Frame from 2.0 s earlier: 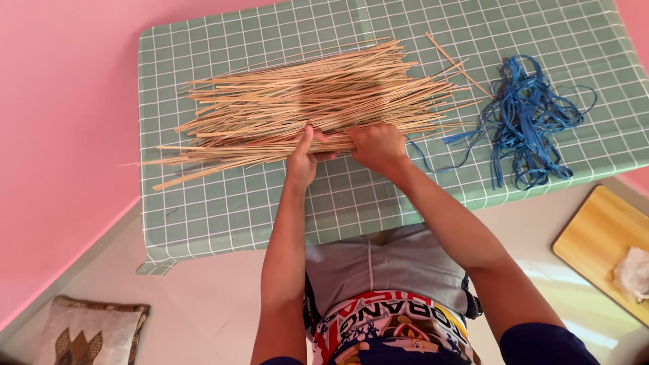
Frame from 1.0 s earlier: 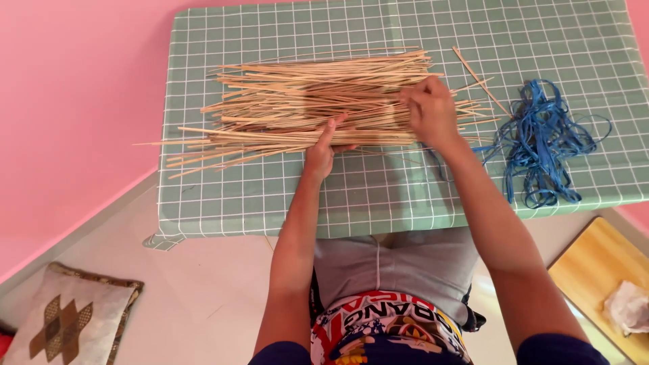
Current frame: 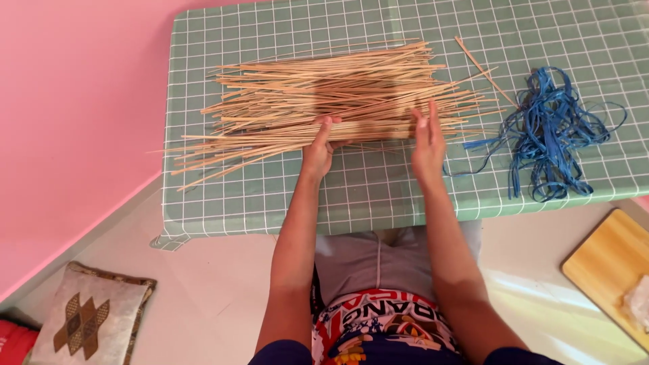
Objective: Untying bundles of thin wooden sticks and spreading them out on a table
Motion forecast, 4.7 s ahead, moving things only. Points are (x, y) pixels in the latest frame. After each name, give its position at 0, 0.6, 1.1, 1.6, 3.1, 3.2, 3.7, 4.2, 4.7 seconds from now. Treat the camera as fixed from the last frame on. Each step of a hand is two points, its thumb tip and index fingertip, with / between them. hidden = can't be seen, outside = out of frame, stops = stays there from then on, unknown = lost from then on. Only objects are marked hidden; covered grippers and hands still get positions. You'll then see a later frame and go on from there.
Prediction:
left hand: (327, 119)/(333, 120) (331, 120)/(341, 119) (327, 119)/(334, 118) (329, 116)/(341, 121) (326, 118)/(333, 117) (327, 118)/(334, 117) (329, 120)/(336, 117) (330, 120)/(335, 117) (339, 121)/(339, 106)
right hand: (425, 125)/(434, 105) (416, 89)/(416, 91) (381, 118)/(380, 105) (407, 110)/(405, 89) (454, 118)/(491, 103) (458, 116)/(502, 104) (408, 130)/(410, 110) (417, 107)/(415, 103) (394, 111)/(390, 109)

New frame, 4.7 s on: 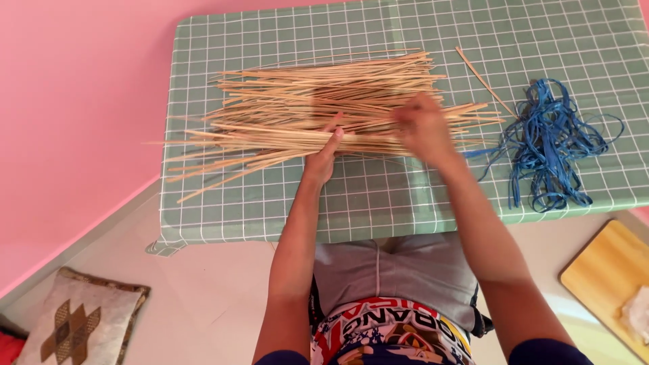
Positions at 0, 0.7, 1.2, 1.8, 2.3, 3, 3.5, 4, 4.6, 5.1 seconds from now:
left hand: (341, 129)/(341, 115) (336, 127)/(339, 122) (334, 130)/(336, 130) (352, 135)/(362, 150) (316, 128)/(330, 146) (331, 122)/(341, 140) (337, 124)/(346, 139) (338, 121)/(349, 112) (333, 123)/(343, 119) (340, 128)/(349, 126)
right hand: (395, 121)/(391, 118) (438, 127)/(449, 109) (370, 152)/(366, 119) (378, 162)/(387, 154) (375, 150)/(375, 149) (428, 150)/(420, 149) (407, 108)/(400, 100) (424, 90)/(422, 91) (451, 128)/(494, 115) (395, 143)/(413, 117)

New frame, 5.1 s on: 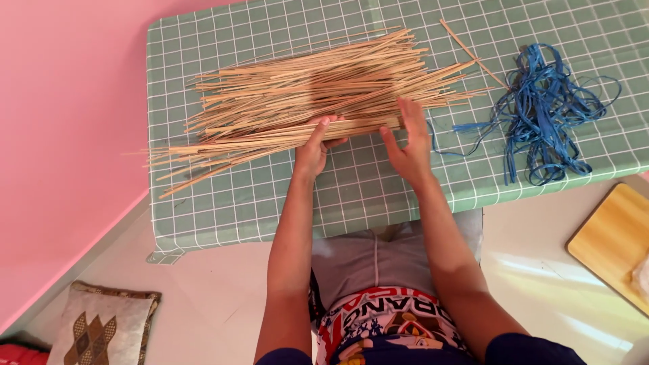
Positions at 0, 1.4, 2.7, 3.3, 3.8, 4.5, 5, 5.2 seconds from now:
left hand: (326, 119)/(335, 117) (322, 116)/(337, 129) (322, 112)/(335, 102) (310, 111)/(314, 97) (318, 118)/(328, 109) (325, 118)/(329, 103) stops
right hand: (383, 130)/(399, 100) (386, 88)/(384, 86) (388, 80)/(380, 82) (437, 98)/(464, 81) (378, 122)/(410, 87) (358, 113)/(360, 114) (431, 82)/(418, 78) (428, 88)/(422, 80)

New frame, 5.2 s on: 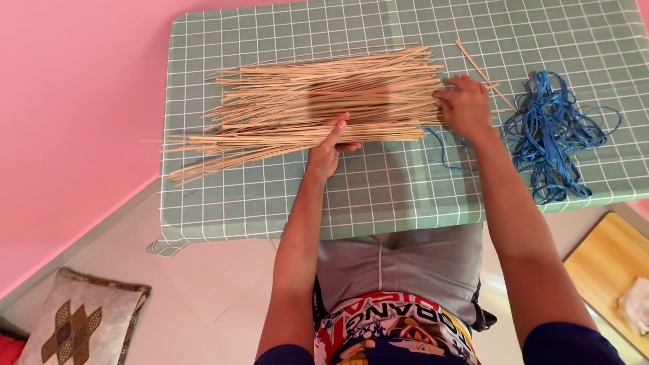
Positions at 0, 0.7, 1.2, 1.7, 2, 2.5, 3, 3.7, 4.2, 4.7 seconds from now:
right hand: (440, 104)/(435, 97) (486, 72)/(481, 71) (418, 123)/(415, 125) (430, 115)/(428, 116) (435, 128)/(435, 123) (446, 107)/(442, 103) (429, 103)/(426, 104) (384, 130)/(379, 124) (423, 123)/(421, 107) (436, 91)/(430, 90)

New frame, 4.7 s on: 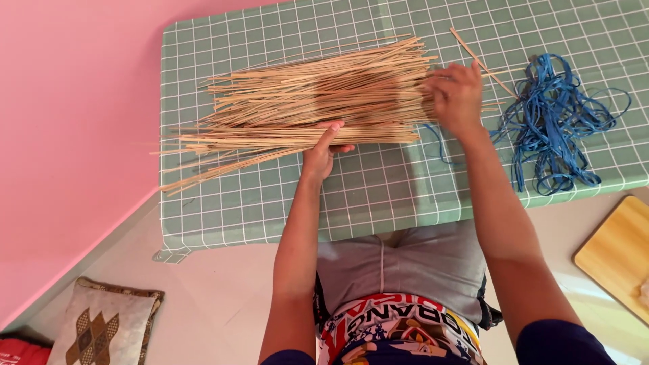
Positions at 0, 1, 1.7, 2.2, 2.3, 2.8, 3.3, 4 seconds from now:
tangled heap of blue ribbons: (552, 120) (552, 120) (552, 120) (552, 120) (552, 120) (557, 115) (552, 116) (564, 112)
blue ribbon strip: hidden hidden hidden hidden hidden (566, 93) (533, 14) (533, 14)
right hand: (430, 84)/(424, 84) (395, 129)/(429, 100) (404, 136)/(445, 106) (396, 143)/(411, 114) (439, 128)/(455, 104) (582, 92)/(586, 109) (560, 110)/(588, 96) (474, 52)/(491, 64)

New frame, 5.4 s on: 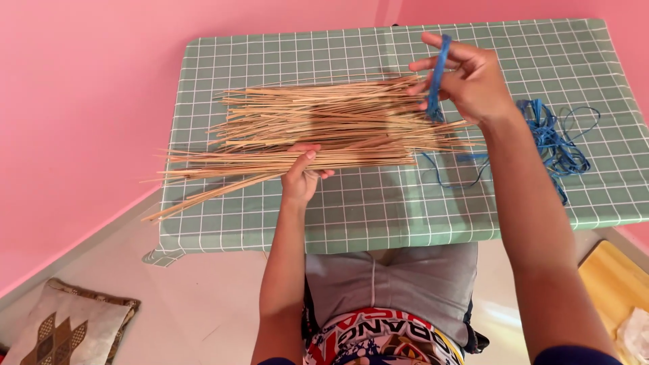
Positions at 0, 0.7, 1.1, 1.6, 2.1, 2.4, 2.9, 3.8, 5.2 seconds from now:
bundle of thin wooden sticks: (286, 161) (319, 152) (309, 157) (290, 160) (300, 156) (298, 154) (287, 158) (333, 159) (315, 172)
blue ribbon strip: (438, 77) (385, 116) (400, 114) (374, 121) (374, 132) (367, 146) (411, 101) (348, 99) (384, 154)
left hand: (313, 154)/(314, 150) (369, 158)/(375, 134) (365, 181)/(371, 179) (339, 176)/(346, 172) (350, 183)/(359, 178) (352, 183)/(359, 178) (330, 153)/(336, 139) (334, 142)/(360, 151) (345, 144)/(358, 142)
right hand: (427, 76)/(422, 38) (372, 145)/(375, 110) (427, 93)/(421, 53) (485, 79)/(509, 61) (392, 149)/(400, 110) (369, 153)/(371, 146) (471, 112)/(465, 105) (381, 103)/(375, 94) (367, 164)/(377, 146)

